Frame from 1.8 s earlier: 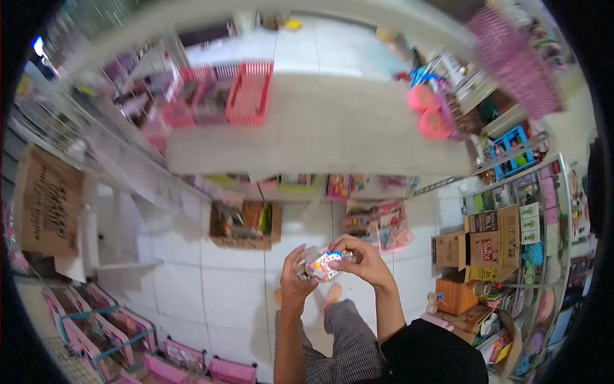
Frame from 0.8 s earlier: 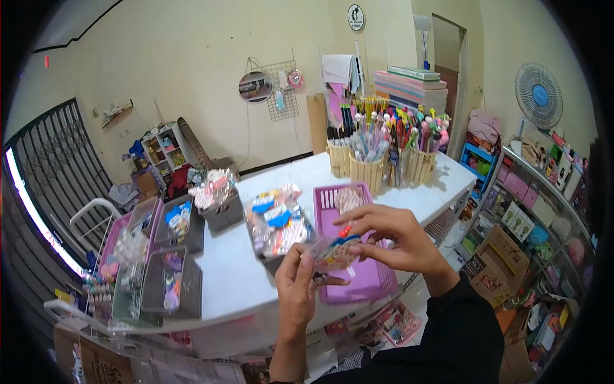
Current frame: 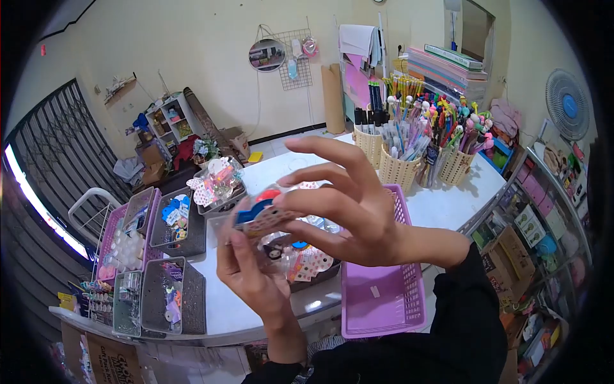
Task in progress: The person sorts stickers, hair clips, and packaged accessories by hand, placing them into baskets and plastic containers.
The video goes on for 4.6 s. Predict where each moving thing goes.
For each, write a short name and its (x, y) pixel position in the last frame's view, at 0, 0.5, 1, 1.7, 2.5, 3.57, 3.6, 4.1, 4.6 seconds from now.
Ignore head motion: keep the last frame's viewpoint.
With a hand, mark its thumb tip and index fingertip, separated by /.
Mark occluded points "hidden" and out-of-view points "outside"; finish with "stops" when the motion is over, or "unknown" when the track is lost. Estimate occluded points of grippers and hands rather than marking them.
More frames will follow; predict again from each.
polka-dot packet with small dark charm: (267, 221) (284, 235) (388, 243) (384, 239) hidden hidden hidden hidden hidden
polka-dot packet with red charm: (267, 199) (235, 211) (228, 267) (313, 248) (397, 239) (383, 241) stops
blue-header packet of pink clips: (254, 213) (231, 227) (240, 260) (312, 267) (341, 303) (390, 236) (387, 237) (316, 177) (315, 189)
blue-header packet of pink clips: (295, 229) (295, 229) (295, 229) (295, 229) (295, 229) (295, 229) (295, 229) (297, 225) (243, 234)
left hand: (230, 234)/(240, 206) (205, 236)/(217, 220) (223, 252)/(231, 256) (293, 255)/(295, 247) (329, 299)/(323, 274) (268, 241)/(255, 217) (270, 237)/(256, 213) (294, 240)/(288, 217) (222, 225)/(236, 227)
right hand: (287, 228)/(283, 194) (320, 235)/(323, 222) (399, 233)/(392, 222) (372, 241)/(360, 209) (404, 240)/(398, 221) (399, 244)/(383, 228) (400, 246)/(381, 228) (324, 187)/(320, 167) (321, 196)/(314, 178)

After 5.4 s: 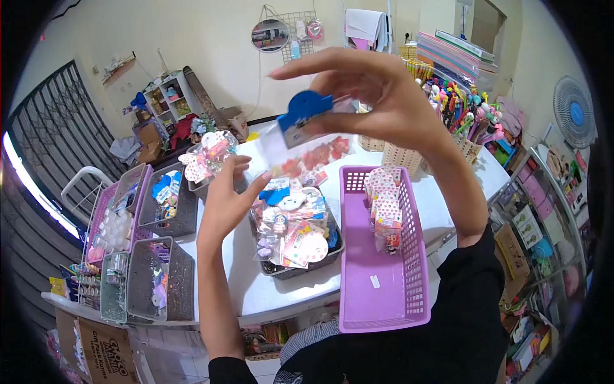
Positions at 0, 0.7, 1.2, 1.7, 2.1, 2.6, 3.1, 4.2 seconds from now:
blue-header packet of pink clips: (305, 130) (336, 136) (263, 206) (238, 153) (187, 237) (227, 246) (231, 242) (231, 242)
blue-header packet of pink clips: (315, 149) (348, 145) (280, 206) (245, 157) (197, 238) (236, 248) stops
blue-header packet with white label: (274, 191) (274, 191) (226, 188) (222, 150) (188, 239) (231, 242) (225, 245) (225, 245)
clear packet with square blue card: hidden hidden hidden hidden hidden (281, 197) (276, 160) hidden
left hand: (266, 178)/(246, 163) (258, 172)/(246, 154) (257, 148)/(243, 87) (272, 178)/(244, 132) (217, 243)/(196, 222) (237, 243)/(224, 247) (233, 242)/(209, 232) (252, 246)/(246, 244)
right hand: (309, 126)/(285, 79) (343, 137)/(335, 117) (279, 181)/(256, 172) (257, 149)/(253, 129) (275, 182)/(272, 171) (282, 196)/(279, 185) (274, 140)/(268, 131) (324, 220)/(323, 182)

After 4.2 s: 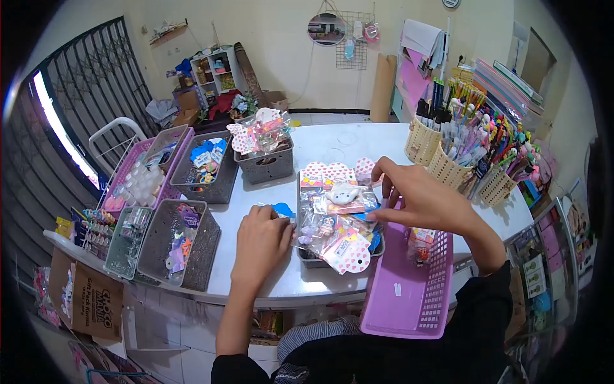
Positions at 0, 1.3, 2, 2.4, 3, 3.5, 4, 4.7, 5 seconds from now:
blue-header packet of yellow clips: hidden (242, 200) (272, 213) stops
polka-dot packet with white bunny clip: (343, 195) (340, 193) (346, 176) (319, 180) (391, 202) (435, 215) (419, 248) (422, 230) (422, 230)
polka-dot hair clip packet: (345, 252) (345, 252) (345, 252) (345, 252) (345, 252) (345, 252) (352, 252) (371, 226) (435, 235)
left hand: (288, 229)/(282, 226) (241, 210)/(240, 196) (282, 198)/(280, 187) (315, 194)/(303, 166) (354, 234)/(347, 222) (342, 252)/(340, 216) (346, 263)/(343, 218) (359, 233)/(345, 202) (344, 250)/(330, 211)
right hand: (373, 218)/(378, 181) (349, 188)/(337, 166) (359, 188)/(343, 157) (335, 188)/(322, 161) (402, 212)/(401, 191) (443, 216)/(434, 199) (431, 235)/(418, 222) (387, 245)/(391, 232) (448, 231)/(444, 219)

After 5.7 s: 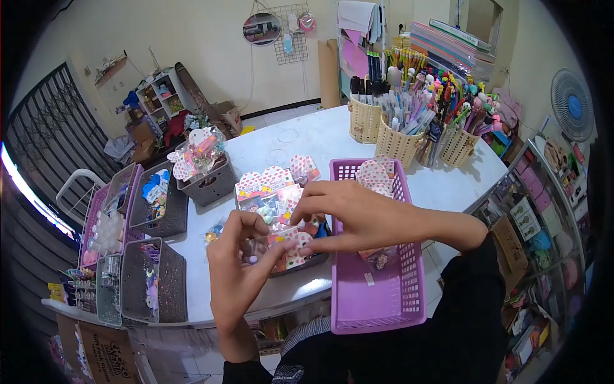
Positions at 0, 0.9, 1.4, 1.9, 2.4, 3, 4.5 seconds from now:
polka-dot hair clip packet: (379, 254) (378, 264) (384, 247) (383, 221) hidden hidden hidden
left hand: (293, 244)/(260, 234) (349, 215)/(349, 205) (372, 209)/(370, 194) (370, 188)/(366, 178) (381, 262)/(391, 248) (384, 249)/(392, 221) (389, 252)/(396, 230)
right hand: (310, 242)/(304, 221) (390, 251)/(375, 235) (397, 233)/(390, 226) (395, 213)/(387, 204) (398, 206)/(392, 191) (366, 205)/(351, 194) (387, 185)/(374, 172)

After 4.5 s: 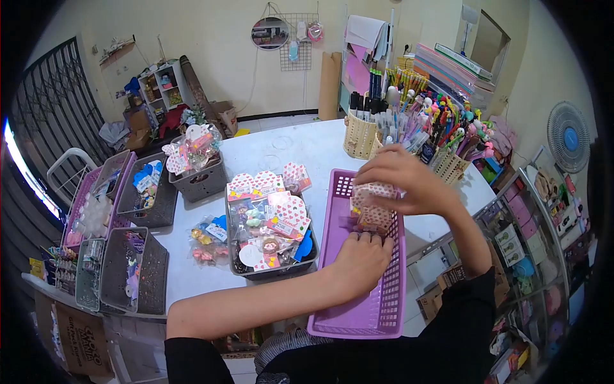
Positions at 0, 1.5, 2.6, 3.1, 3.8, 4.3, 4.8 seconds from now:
polka-dot packet with pink label: (287, 216) (290, 214) (375, 244) (375, 236) (367, 239) hidden hidden
bunch of polka-dot accessory packets: (253, 190) (253, 190) (253, 190) (253, 190) (254, 185) (362, 211) (378, 237)
left hand: (371, 266)/(380, 245) (263, 248)/(278, 235) (342, 292)/(364, 269) (360, 281)/(370, 261) (365, 288)/(373, 275) (362, 298)/(369, 283) (347, 249)/(354, 234)
right hand: (374, 200)/(363, 187) (291, 229)/(294, 195) (378, 254)/(385, 241) (321, 191)/(323, 164) (260, 199)/(233, 180) (366, 207)/(349, 175) (383, 250)/(368, 231)

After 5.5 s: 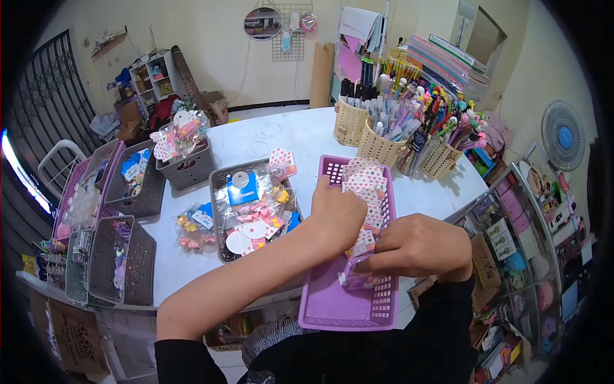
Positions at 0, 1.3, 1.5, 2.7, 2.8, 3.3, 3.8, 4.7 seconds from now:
clear packet with square blue card: (242, 188) (242, 188) (242, 188) (242, 188) (242, 188) (245, 186) (212, 171) (207, 217)
bunch of polka-dot accessory packets: (363, 245) (369, 229) (365, 222) (362, 226) stops
small polka-dot accessory packet: (282, 164) (290, 155) (321, 146) (345, 247) (340, 252) (341, 265) stops
left hand: (343, 229)/(343, 222) (347, 278)/(368, 252) (349, 276)/(369, 248) (354, 291)/(360, 276) (359, 303)/(364, 284) (190, 209)/(177, 200) (207, 236)/(187, 214) (197, 230)/(189, 205)
right hand: (383, 274)/(364, 265) (292, 144)/(286, 135) (330, 140)/(323, 127) (249, 197)/(239, 163) (251, 197)/(237, 160) (256, 197)/(246, 169) (233, 156)/(227, 143) (238, 179)/(235, 160)

